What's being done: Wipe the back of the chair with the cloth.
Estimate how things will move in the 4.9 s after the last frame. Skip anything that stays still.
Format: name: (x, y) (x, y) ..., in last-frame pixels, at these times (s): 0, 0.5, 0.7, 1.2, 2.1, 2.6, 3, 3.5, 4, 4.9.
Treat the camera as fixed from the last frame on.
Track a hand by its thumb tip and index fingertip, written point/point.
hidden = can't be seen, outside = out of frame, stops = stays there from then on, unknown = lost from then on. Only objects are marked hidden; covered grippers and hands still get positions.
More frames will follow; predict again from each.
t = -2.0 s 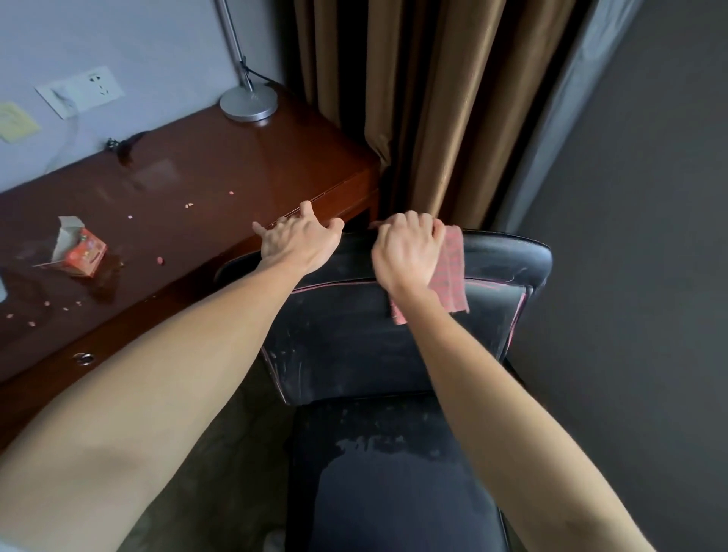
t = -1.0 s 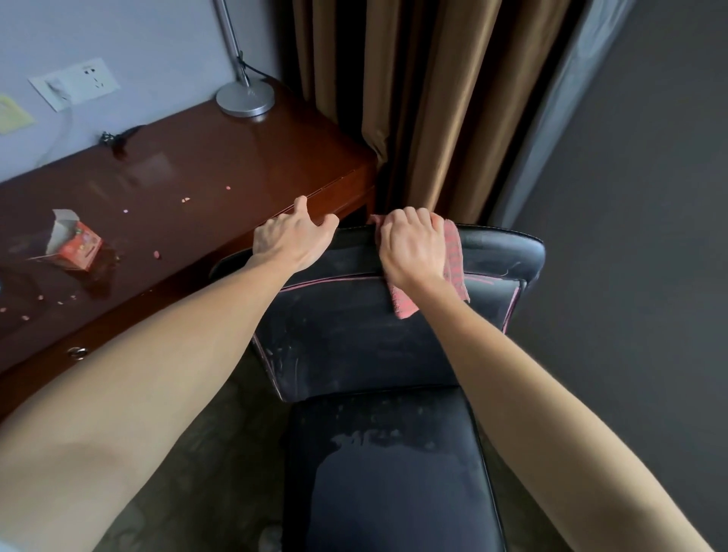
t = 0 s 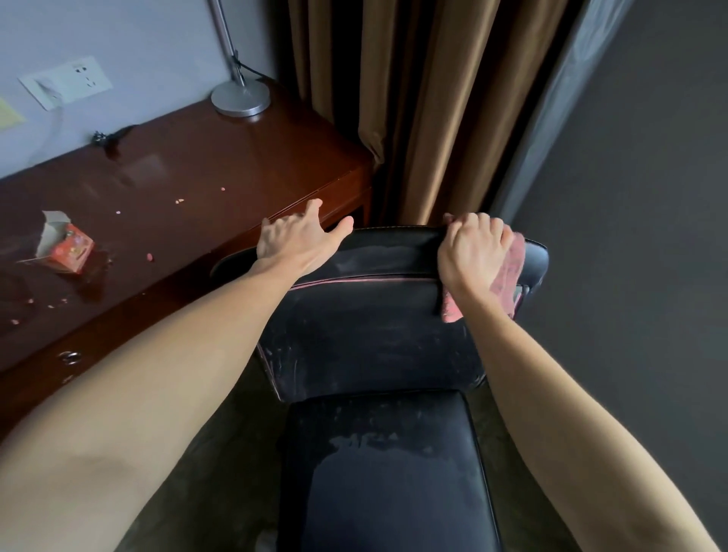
pink cloth: (500, 277) (508, 275) (459, 272) (476, 288) (486, 291) (448, 299) (444, 320) (436, 315) (453, 315) (461, 318)
black leather office chair: (378, 362) (377, 362) (375, 360) (377, 361) (379, 363) (353, 373) (364, 373) (381, 371) (376, 360) (382, 355)
left hand: (347, 214)/(314, 196) (351, 214)/(316, 194) (346, 215)/(312, 197) (351, 215)/(315, 195) (346, 216)/(306, 198) (389, 239)/(362, 200) (439, 256)/(413, 222) (448, 256)/(420, 226) (443, 253)/(423, 225) (452, 251)/(428, 224)
right hand: (461, 220)/(461, 235) (470, 225)/(467, 238) (413, 221)/(413, 236) (477, 225)/(485, 240) (505, 227)/(489, 236) (481, 257)/(473, 254) (504, 280)/(489, 292) (472, 281)/(466, 275) (502, 285)/(497, 278) (513, 286)/(507, 279)

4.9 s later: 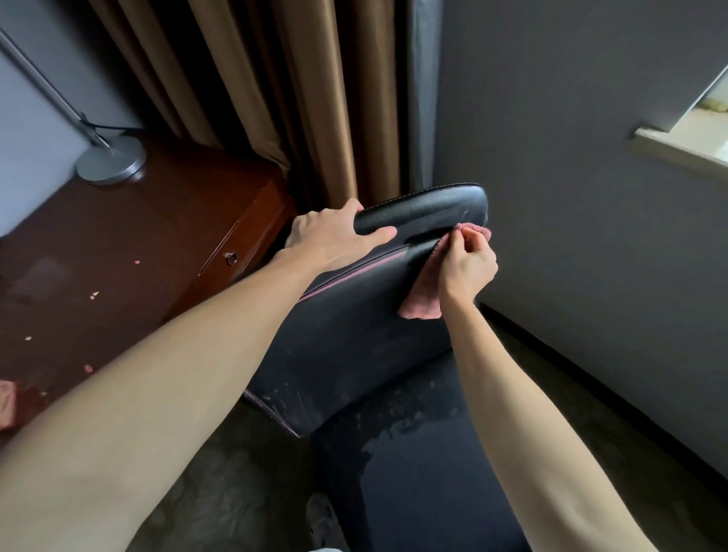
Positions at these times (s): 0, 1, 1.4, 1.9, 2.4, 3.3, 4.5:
pink cloth: (429, 282) (356, 314) (378, 300) (415, 288) (415, 264) (361, 312) (306, 344)
black leather office chair: (373, 353) (363, 368) (360, 362) (366, 364) (371, 359) (357, 375) (340, 388)
left hand: (393, 225)/(359, 210) (342, 244)/(311, 228) (342, 240)/(313, 228) (342, 238)/(315, 233) (332, 227)/(310, 226) (318, 250)/(298, 244) (268, 295)/(264, 279)
right hand: (460, 232)/(452, 228) (371, 263)/(367, 260) (402, 251)/(395, 248) (447, 236)/(437, 234) (455, 207)/(451, 208) (393, 260)/(384, 258) (327, 291)/(323, 285)

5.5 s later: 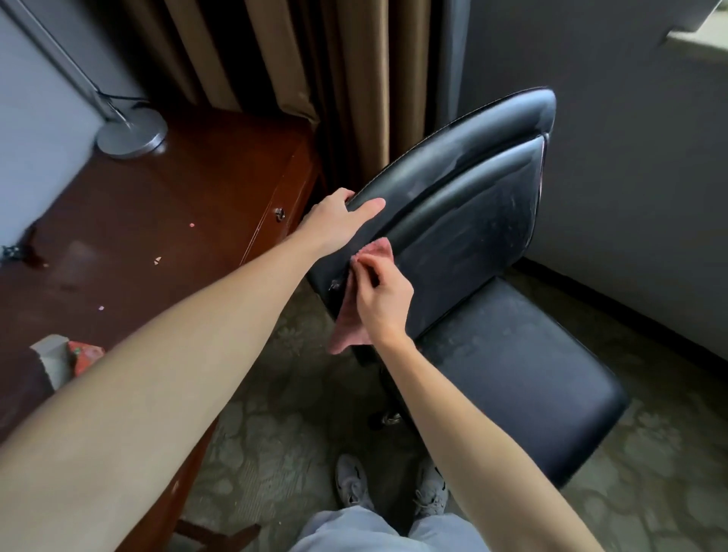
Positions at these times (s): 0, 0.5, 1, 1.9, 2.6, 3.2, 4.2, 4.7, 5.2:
pink cloth: (350, 307) (346, 300) (426, 230) (398, 248) (399, 215) (385, 270) (395, 331) (389, 325) (383, 288)
black leather office chair: (449, 285) (452, 280) (461, 267) (475, 264) (460, 269) (451, 288) (437, 347) (440, 337) (441, 333)
left hand: (380, 199)/(359, 198) (382, 194)/(360, 196) (386, 187)/(361, 191) (371, 191)/(352, 190) (338, 222)/(335, 229) (366, 248)/(355, 239) (371, 295)/(354, 252) (360, 291)/(344, 235) (352, 279)/(350, 231)
right hand: (358, 266)/(354, 258) (352, 269)/(348, 261) (438, 188)/(431, 185) (406, 193)/(403, 194) (389, 154)/(386, 152) (387, 225)/(389, 232) (393, 299)/(394, 307) (384, 296)/(386, 303) (365, 262)/(364, 253)

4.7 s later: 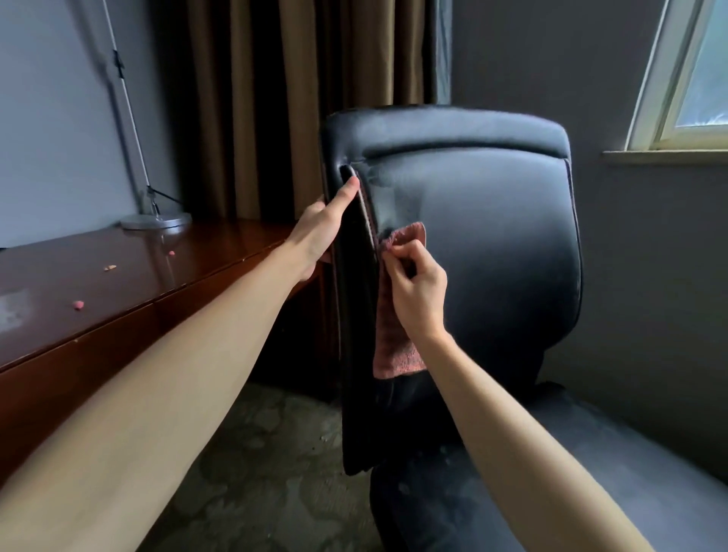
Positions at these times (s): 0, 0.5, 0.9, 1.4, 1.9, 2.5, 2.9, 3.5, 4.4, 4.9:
pink cloth: (394, 313) (387, 241) (379, 238) (377, 245) (391, 302) (389, 314) (369, 230) (377, 236) (383, 305) (395, 363)
black leather office chair: (472, 336) (474, 329) (475, 328) (474, 336) (477, 331) (478, 332) (469, 341) (472, 335) (481, 342) (484, 349)
left hand: (361, 174)/(345, 184) (352, 162)/(352, 181) (334, 150)/(347, 178) (355, 171)/(334, 181) (345, 180)/(350, 197) (350, 182)/(344, 189) (339, 160)/(349, 183) (337, 157)/(357, 187) (352, 185)/(331, 198) (366, 238)/(335, 227)
right hand: (387, 254)/(389, 264) (368, 178)/(368, 171) (357, 171)/(354, 164) (360, 171)/(355, 166) (376, 241)/(369, 234) (380, 254)/(372, 248) (346, 161)/(342, 154) (348, 164)/(344, 160) (375, 245)/(373, 234) (390, 303)/(384, 294)

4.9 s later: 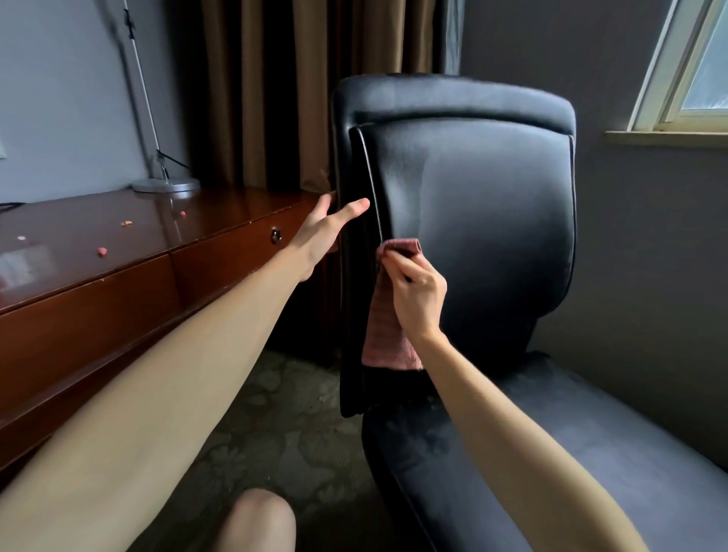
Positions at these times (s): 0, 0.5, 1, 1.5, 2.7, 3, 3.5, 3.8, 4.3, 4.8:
pink cloth: (387, 313) (385, 359) (377, 318) (380, 370) (374, 261) (378, 310) (382, 273) (367, 228) (339, 178) (365, 144)
left hand: (365, 197)/(337, 189) (362, 187)/(342, 191) (356, 191)/(350, 190) (360, 189)/(345, 190) (355, 188)/(342, 193) (350, 190)/(335, 195) (353, 181)/(334, 192) (343, 156)/(331, 164) (315, 139)/(317, 138) (349, 105)/(340, 134)
right hand: (385, 259)/(380, 251) (387, 314)/(388, 301) (384, 254)/(392, 264) (384, 315)/(389, 323) (388, 188)/(391, 193) (396, 253)/(398, 253) (398, 204)/(395, 205) (381, 175)/(376, 156) (383, 169)/(366, 135) (381, 149)/(378, 133)

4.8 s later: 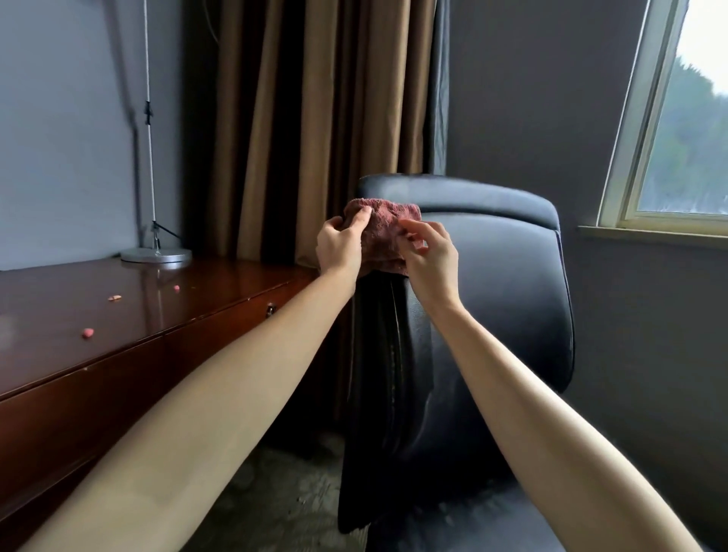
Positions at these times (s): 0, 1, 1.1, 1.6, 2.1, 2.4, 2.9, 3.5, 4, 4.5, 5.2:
pink cloth: (382, 234) (380, 290) (377, 310) (379, 308) (370, 329) (362, 365) (361, 374) (368, 401) (367, 413) (366, 438) (376, 339)
black leather office chair: (461, 387) (461, 388) (460, 385) (460, 386) (464, 386) (464, 385) (464, 384) (478, 384) (483, 380) stops
left hand: (372, 201)/(355, 223) (366, 251)/(374, 257) (366, 266)/(374, 273) (362, 272)/(375, 275) (358, 280)/(376, 306) (366, 326)/(372, 310) (362, 326)/(373, 318) (363, 357)/(360, 339) (370, 377)/(373, 360) (363, 394)/(361, 376) (374, 298)/(372, 287)
right hand: (398, 240)/(395, 226) (418, 231)/(419, 214) (406, 235)/(415, 217) (382, 260)/(416, 224) (387, 279)/(408, 243) (385, 285)/(403, 251) (384, 290)/(402, 257) (377, 330)/(410, 278) (378, 330)/(408, 282) (381, 329)/(409, 281) (401, 288)/(410, 258)

